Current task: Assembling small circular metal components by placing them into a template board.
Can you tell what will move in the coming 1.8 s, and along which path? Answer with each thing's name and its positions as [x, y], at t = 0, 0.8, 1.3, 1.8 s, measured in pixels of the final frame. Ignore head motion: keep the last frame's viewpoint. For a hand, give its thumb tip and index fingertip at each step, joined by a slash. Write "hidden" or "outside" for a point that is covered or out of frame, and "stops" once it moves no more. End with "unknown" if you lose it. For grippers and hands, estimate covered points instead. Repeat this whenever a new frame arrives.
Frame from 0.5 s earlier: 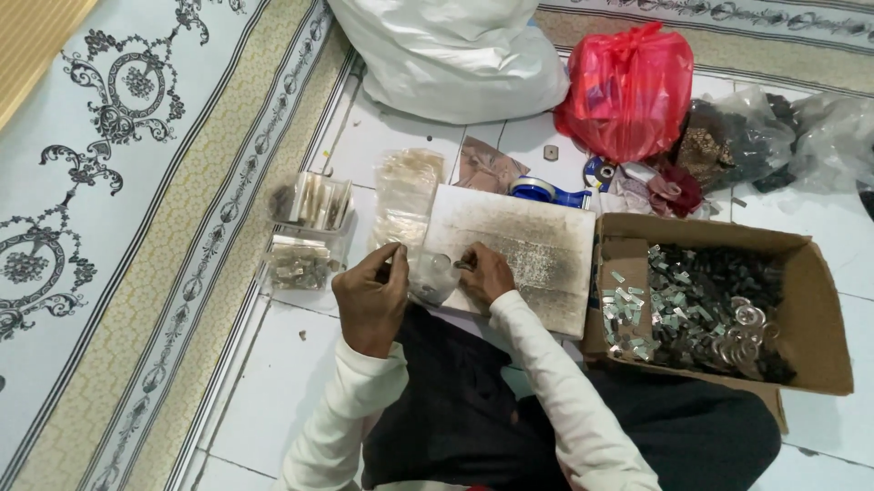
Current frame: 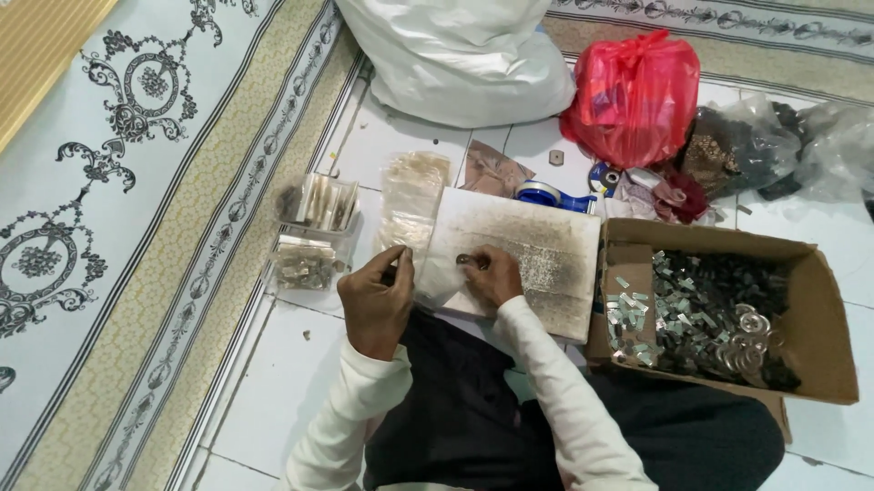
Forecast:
small clear plastic bag: [436, 278] [495, 269] [530, 277] [555, 242]
small metal rings: [468, 259] [498, 278] [529, 299] hidden
left hand: [405, 252]/[408, 248] [469, 246]/[476, 246] [504, 256]/[510, 254] [543, 201]/[546, 201]
right hand: [464, 271]/[470, 259] [495, 300]/[497, 270] [554, 289]/[557, 238] [595, 209]/[579, 200]

